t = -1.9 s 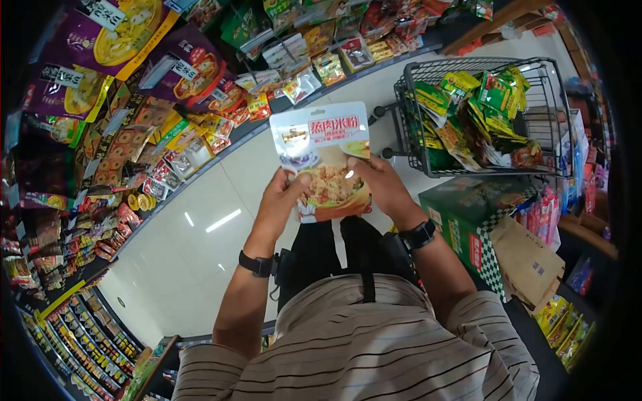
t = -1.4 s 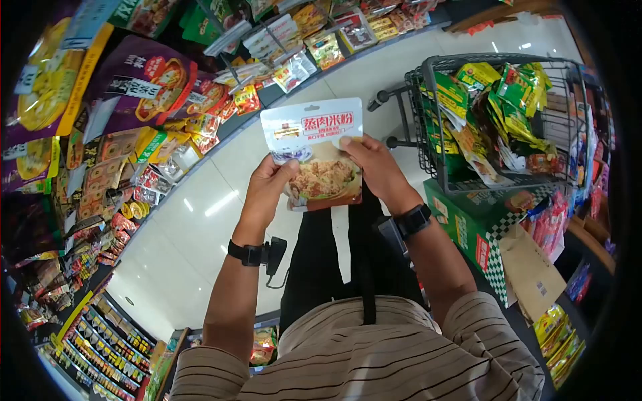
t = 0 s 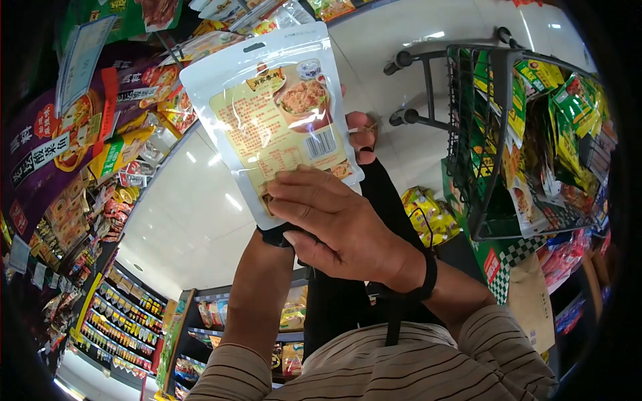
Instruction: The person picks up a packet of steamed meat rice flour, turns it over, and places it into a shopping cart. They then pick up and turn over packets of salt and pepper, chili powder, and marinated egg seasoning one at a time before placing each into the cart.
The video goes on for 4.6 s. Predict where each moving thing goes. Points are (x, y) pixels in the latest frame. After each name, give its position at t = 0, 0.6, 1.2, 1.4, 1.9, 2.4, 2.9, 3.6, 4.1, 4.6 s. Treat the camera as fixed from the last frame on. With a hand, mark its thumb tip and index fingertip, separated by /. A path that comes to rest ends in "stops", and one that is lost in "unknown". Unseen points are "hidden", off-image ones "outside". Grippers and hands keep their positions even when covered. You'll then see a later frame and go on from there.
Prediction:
white steamed meat rice flour packet: (274, 122) (269, 120) (266, 117) (293, 107) (313, 66) (280, 31) (270, 28) (270, 23) (244, 16) outside
left hand: (275, 100)/(344, 84) (258, 108)/(330, 86) (261, 106)/(319, 89) (284, 96)/(308, 90) (280, 70)/(288, 73) (256, 42)/(258, 42) (244, 40)/(249, 43) (234, 35)/(239, 36) (238, 26)/(245, 27) (271, 106)/(272, 109)
right hand: (296, 234)/(278, 207) (293, 231)/(283, 215) (305, 206)/(297, 184) (304, 158)/(308, 111) (344, 55)/(337, 59) (307, 20)/(305, 22) (298, 10)/(296, 15) outside outside outside

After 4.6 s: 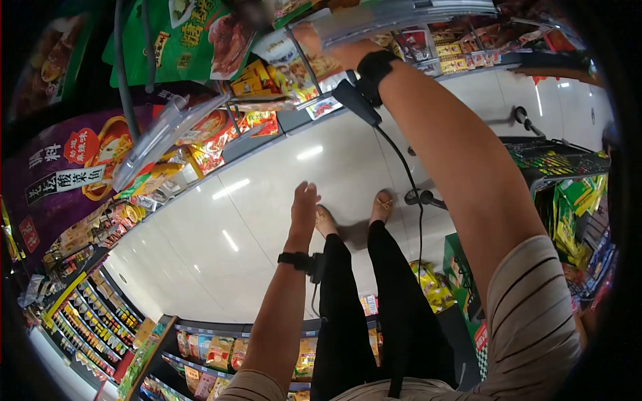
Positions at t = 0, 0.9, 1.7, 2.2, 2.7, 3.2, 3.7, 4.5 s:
white steamed meat rice flour packet: (294, 65) (335, 61) (335, 61) hidden hidden hidden hidden hidden
green and yellow rice flour seasoning packet: hidden hidden (540, 312) (516, 267) (505, 250) (506, 250) (509, 255) (560, 346)
left hand: (311, 183)/(308, 182) (293, 268)/(289, 264) (516, 324)/(504, 310) (533, 249)/(533, 241) (521, 231)/(518, 227) (524, 234)/(519, 228) (527, 235)/(524, 233) (561, 344)/(562, 335)
right hand: (303, 39)/(297, 39) (429, 287)/(418, 283) (504, 350)/(497, 347) (532, 333)/(528, 331) (530, 327)/(525, 326) (526, 326)/(521, 323) (524, 329)/(519, 327) (555, 346)/(567, 327)

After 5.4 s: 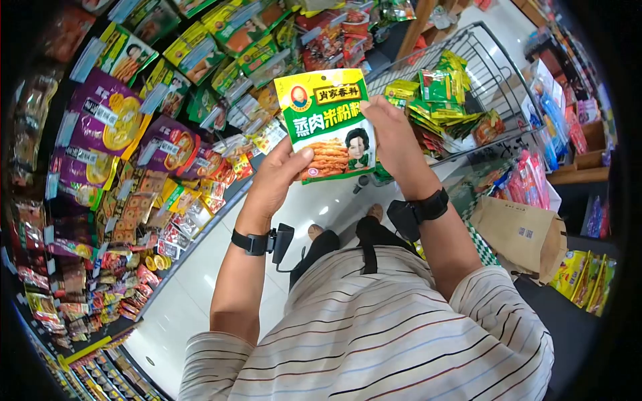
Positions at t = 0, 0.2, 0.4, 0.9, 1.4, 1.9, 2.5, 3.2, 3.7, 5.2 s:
green and yellow rice flour seasoning packet: (327, 125) (294, 141) (278, 148) (283, 175) (271, 185) (261, 181) (281, 205) (362, 213) (374, 210) (346, 249)
left hand: (308, 147)/(313, 133) (280, 162)/(287, 149) (264, 166)/(272, 154) (276, 192)/(279, 175) (263, 201)/(268, 189) (255, 202)/(260, 191) (275, 224)/(280, 213) (354, 234)/(351, 223) (366, 233)/(362, 223) (338, 268)/(334, 250)
right hand: (365, 107)/(356, 107) (333, 116)/(320, 116) (307, 137)/(293, 133) (302, 170)/(295, 166) (280, 194)/(279, 195) (273, 205)/(273, 203) (290, 224)/(288, 224) (375, 233)/(365, 232) (388, 231)/(377, 226) (363, 255)/(353, 248)

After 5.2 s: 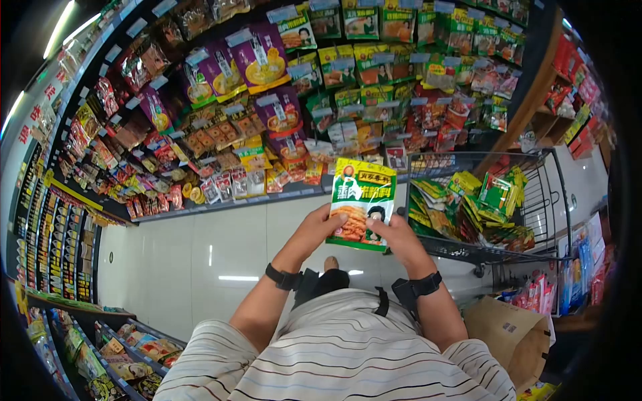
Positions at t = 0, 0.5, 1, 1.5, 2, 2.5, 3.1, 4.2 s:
green and yellow rice flour seasoning packet: (361, 205) (360, 190) (326, 156) (295, 142) (283, 139) (277, 133) (285, 127) (325, 88)
left hand: (347, 214)/(352, 210) (347, 197)/(350, 195) (314, 164)/(321, 160) (284, 148)/(291, 146) (273, 145)/(280, 142) (268, 141)/(275, 139) (273, 136)/(280, 132) (313, 92)/(316, 93)
right hand: (369, 222)/(364, 220) (368, 205)/(365, 206) (334, 162)/(334, 166) (303, 137)/(303, 141) (293, 132)/(291, 136) (287, 125)/(285, 129) (300, 112)/(296, 116) (346, 85)/(346, 95)

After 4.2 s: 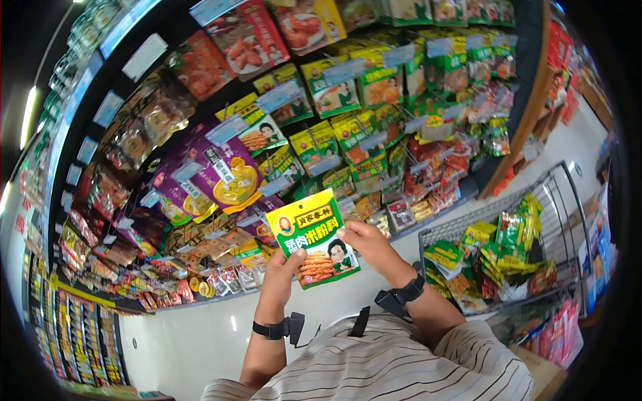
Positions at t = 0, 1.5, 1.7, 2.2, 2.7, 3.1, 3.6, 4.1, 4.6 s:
green and yellow rice flour seasoning packet: (314, 239) (291, 242) (281, 229) (258, 201) (235, 207) (227, 205) (224, 210) (224, 213) (231, 213)
left hand: (300, 250)/(304, 244) (275, 258)/(279, 249) (267, 238)/(270, 229) (246, 206)/(256, 202) (227, 201)/(249, 192) (223, 202)/(249, 196) (221, 203)/(247, 199) (220, 206)/(248, 205) (224, 209)/(258, 204)
right hand: (340, 231)/(341, 241) (310, 228)/(319, 235) (299, 212)/(306, 221) (262, 193)/(264, 198) (233, 222)/(230, 221) (231, 230)/(231, 231) (229, 235)/(229, 237) (227, 238)/(227, 240) (232, 235)/(232, 237)

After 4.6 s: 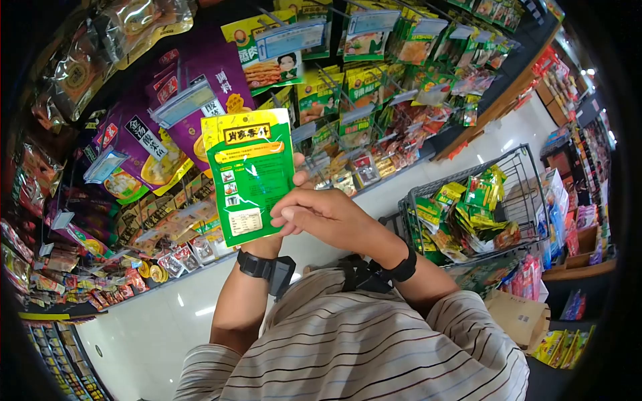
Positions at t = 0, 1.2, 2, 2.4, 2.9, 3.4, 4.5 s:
green and yellow rice flour seasoning packet: (252, 176) (269, 178) (276, 182) (277, 184) (267, 187) (248, 194) (245, 198)
left hand: (237, 170)/(299, 160) (271, 169)/(312, 171) (262, 170)/(305, 162) (267, 175)/(305, 168) (263, 180)/(294, 169) (245, 176)/(296, 175) (236, 190)/(267, 182)
right hand: (288, 213)/(277, 216) (310, 206)/(296, 211) (314, 210)/(299, 212) (319, 209)/(305, 210) (321, 204)/(311, 207) (323, 194)/(308, 197) (277, 223)/(268, 213)

